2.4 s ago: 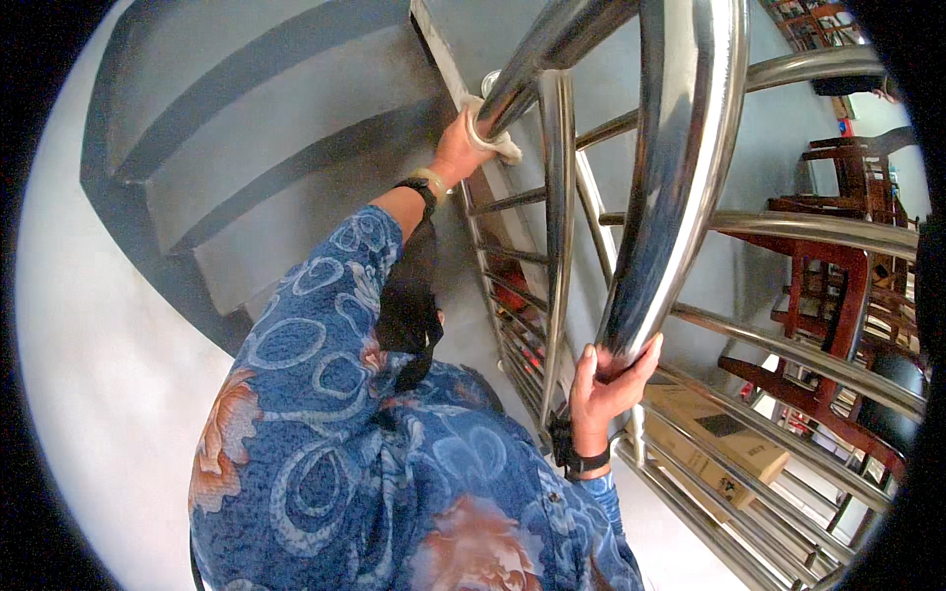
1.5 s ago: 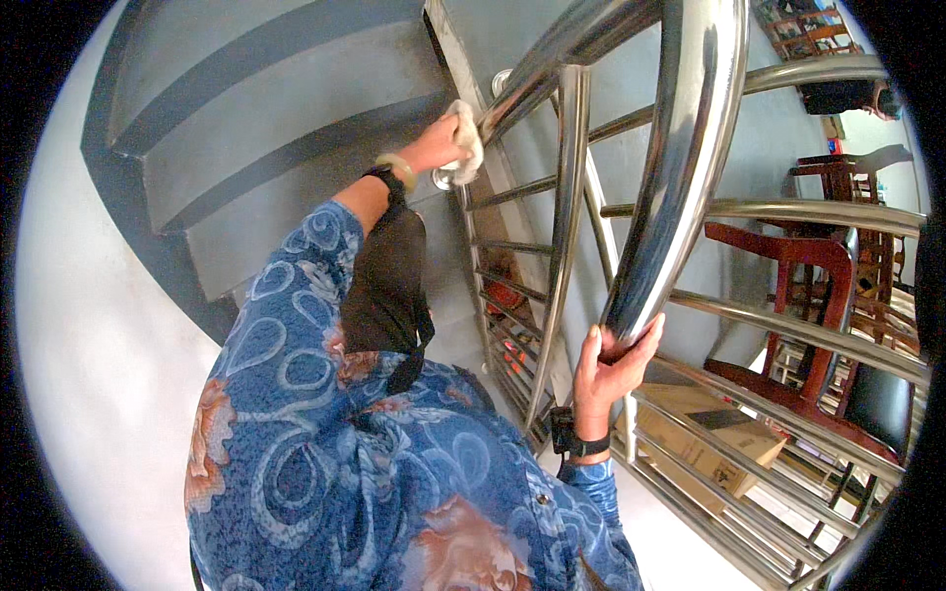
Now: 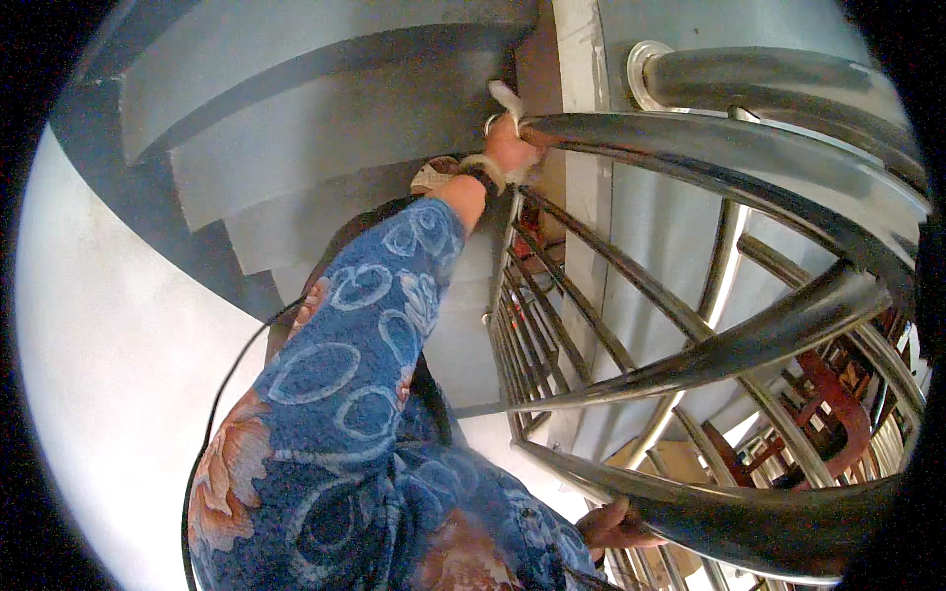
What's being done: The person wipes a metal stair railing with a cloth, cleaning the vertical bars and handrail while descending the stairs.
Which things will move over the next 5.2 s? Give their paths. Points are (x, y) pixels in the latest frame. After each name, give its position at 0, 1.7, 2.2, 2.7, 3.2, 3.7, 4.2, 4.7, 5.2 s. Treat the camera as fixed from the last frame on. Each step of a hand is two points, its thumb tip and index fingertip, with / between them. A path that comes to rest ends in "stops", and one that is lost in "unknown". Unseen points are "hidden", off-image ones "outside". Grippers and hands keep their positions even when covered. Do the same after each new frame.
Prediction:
off-white cleaning cloth: (510, 118) (590, 269) (693, 270) hidden hidden hidden hidden hidden hidden
left hand: (550, 149)/(542, 129) (549, 273)/(608, 241) (729, 229)/(763, 178) unknown
right hand: (630, 496)/(685, 518) (633, 454)/(696, 464) (631, 441)/(696, 454) (633, 433)/(695, 448) (615, 430)/(683, 424) (603, 432)/(660, 413) (564, 420)/(615, 406) (589, 410)/(636, 406) outside

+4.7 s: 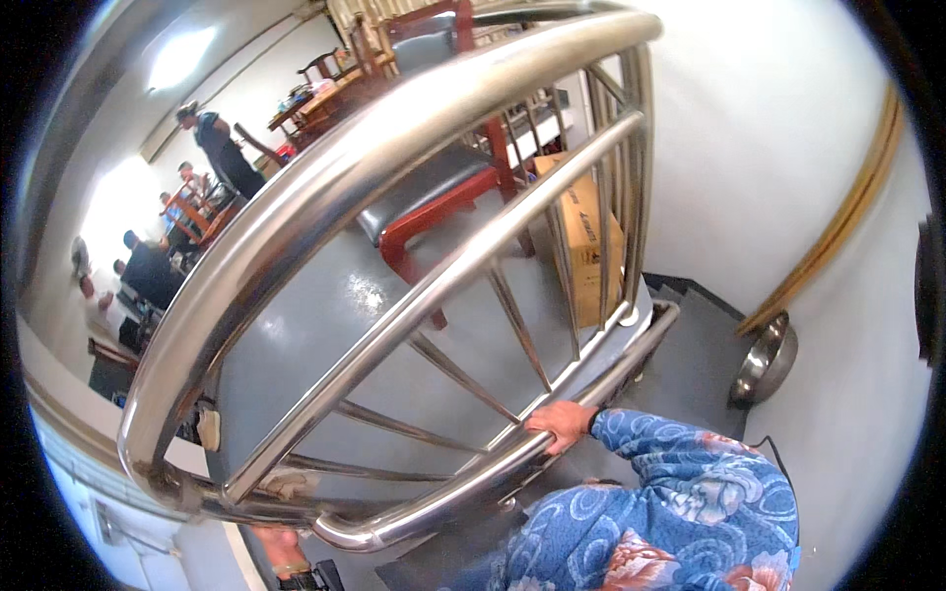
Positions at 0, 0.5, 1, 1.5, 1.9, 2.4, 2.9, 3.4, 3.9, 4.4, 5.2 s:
off-white cleaning cloth: (290, 485) (278, 485) (190, 509) (117, 389) (324, 115) (515, 31) (606, 33) (631, 22) (568, 0) outside (589, 58)
left hand: (245, 505)/(258, 486) (238, 493)/(252, 472) (147, 522)/(150, 486) (114, 427)/(116, 388) (344, 170)/(338, 115) (528, 93)/(521, 29) (580, 49)/(604, 34) (630, 37)/(621, 14) (633, 23)/(626, 13) (633, 32)/(622, 22) (604, 67)/(586, 28)
right hand: (548, 452)/(531, 428) (550, 356)/(545, 322) (502, 182)/(524, 186) (505, 171)/(520, 181) (509, 171)/(523, 183) (506, 173)/(518, 185) (510, 172)/(517, 185) (510, 172)/(519, 180) (556, 209)/(549, 195) (513, 206)/(522, 191) (519, 192)/(528, 193)

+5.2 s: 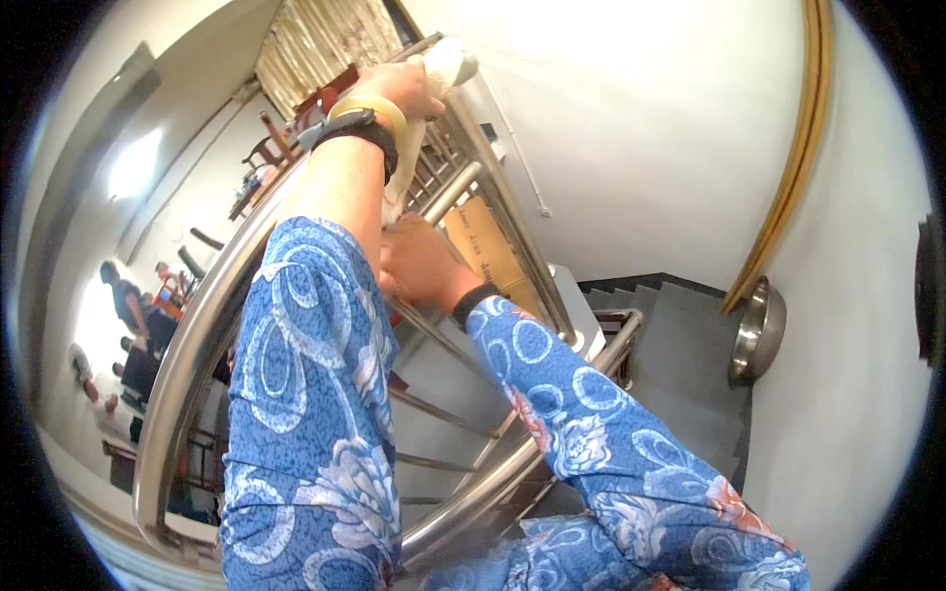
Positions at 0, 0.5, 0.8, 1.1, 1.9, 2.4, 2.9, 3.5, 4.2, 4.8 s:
off-white cleaning cloth: (421, 103) (300, 237) (256, 292) (216, 358) (162, 493) (157, 502) (152, 507) (139, 483) (255, 228) (382, 117)
left hand: (436, 108)/(413, 72) (339, 155)/(320, 181) (290, 205)/(282, 234) (231, 280)/(232, 289) (122, 448)/(143, 451) (149, 485)/(118, 468) (139, 518)/(112, 458) (135, 488)/(100, 458) (249, 222)/(215, 180) (387, 79)/(376, 67)
right hand: (367, 272)/(383, 267) (372, 254)/(389, 250) (380, 256)/(389, 252) (373, 257)/(389, 252) (375, 231)/(389, 232) (366, 221)/(383, 227) (343, 232)/(365, 237) (325, 235)/(345, 241) (322, 244)/(343, 249) (337, 240)/(352, 245)

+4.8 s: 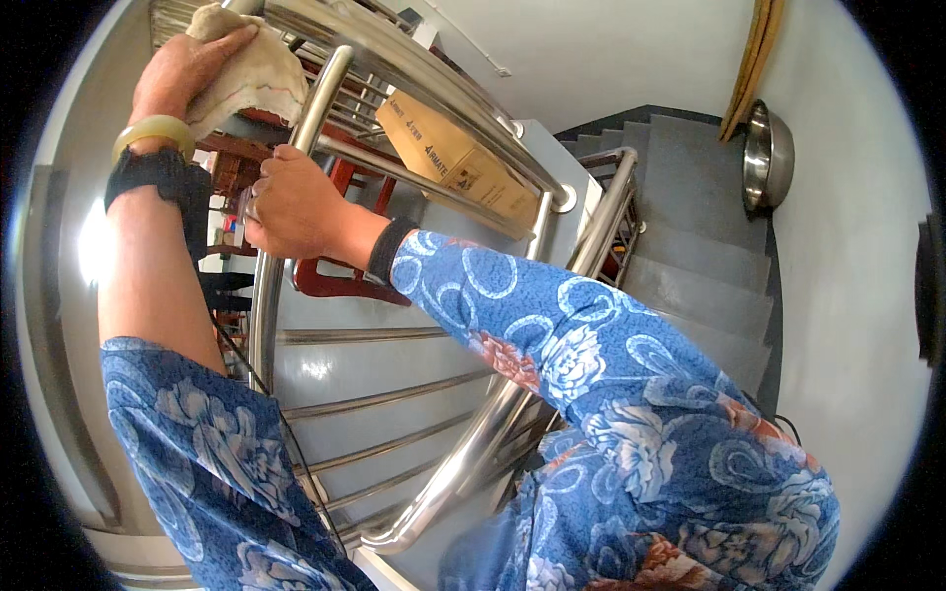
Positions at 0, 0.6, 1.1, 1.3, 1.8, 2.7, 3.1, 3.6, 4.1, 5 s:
off-white cleaning cloth: (251, 77) (249, 65) (263, 67) (261, 68) (257, 70) (263, 74) (275, 93) (249, 176) (195, 353) (243, 544)
left hand: (235, 41)/(222, 36) (249, 25)/(228, 30) (268, 31)/(244, 39) (259, 33)/(226, 41) (255, 42)/(229, 45) (255, 40)/(224, 46) (234, 49)/(235, 3) (229, 210)/(216, 136) (191, 390)/(151, 342) (244, 542)/(213, 543)
right hand: (256, 224)/(275, 219) (255, 242)/(271, 233) (268, 237)/(283, 229) (265, 233)/(279, 228) (257, 233)/(273, 227) (255, 244)/(273, 232) (274, 231)/(287, 225) (316, 209)/(320, 197) (290, 208)/(302, 197) (284, 184)/(293, 166)

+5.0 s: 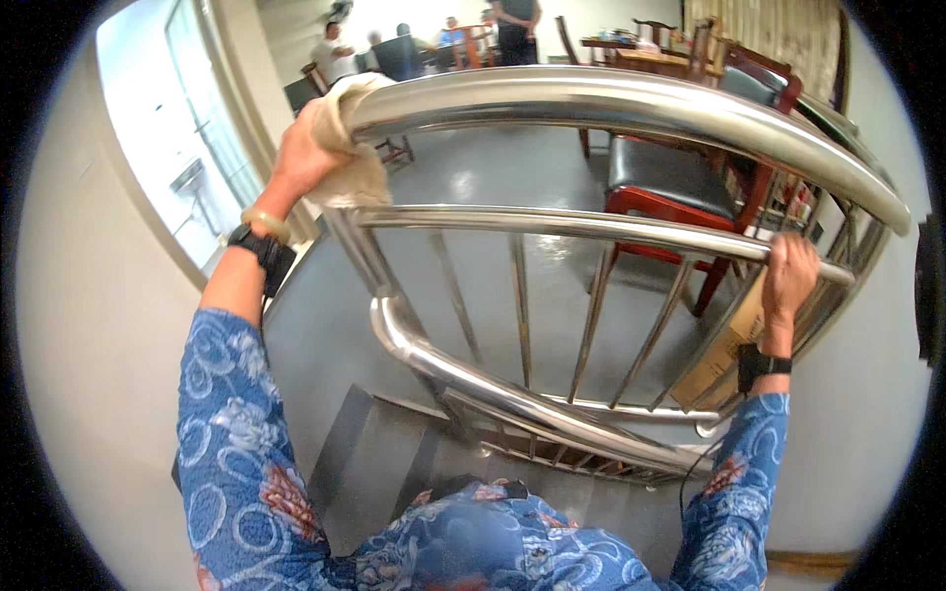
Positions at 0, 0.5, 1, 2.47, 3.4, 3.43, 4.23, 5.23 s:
off-white cleaning cloth: (352, 148) (345, 175) (363, 227) (697, 169) (721, 176) (728, 178) (723, 181) (723, 185)
left hand: (357, 149)/(342, 103) (336, 171)/(338, 146) (338, 235)/(357, 230) (710, 159)/(696, 100) (741, 162)/(720, 97) (745, 160)/(722, 96) (747, 173)/(723, 94) (745, 173)/(711, 100)

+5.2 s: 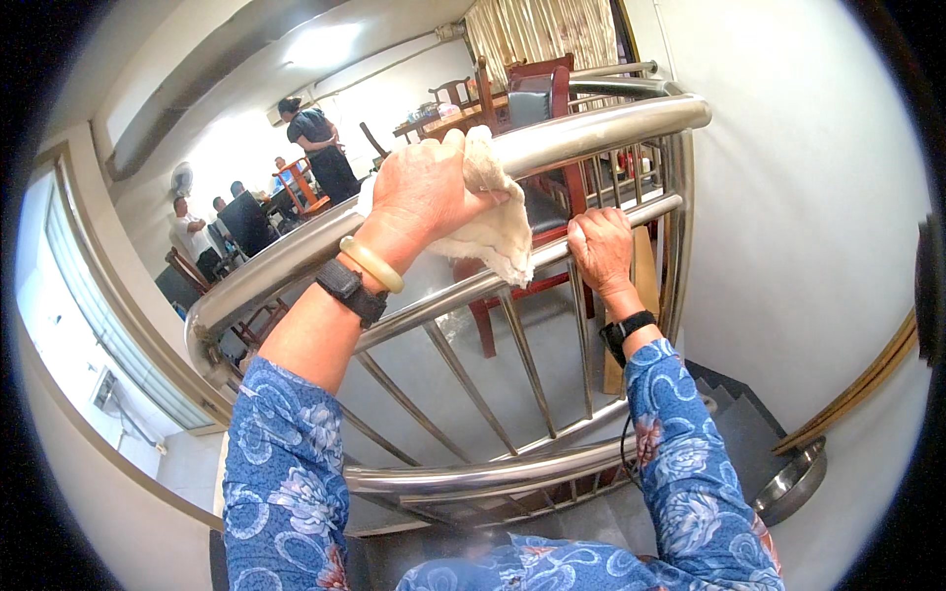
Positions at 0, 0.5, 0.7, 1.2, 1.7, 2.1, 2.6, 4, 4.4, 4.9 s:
off-white cleaning cloth: (495, 219) (495, 219) (495, 219) (495, 219) (494, 220) (493, 220) (465, 227) (278, 309) (232, 307) (217, 307)
left hand: (507, 196)/(453, 155) (505, 195)/(451, 156) (503, 196)/(448, 157) (503, 195)/(448, 157) (503, 196)/(448, 160) (501, 197)/(447, 159) (453, 209)/(443, 151) (274, 288)/(262, 262) (208, 288)/(220, 282) (183, 299)/(198, 295)

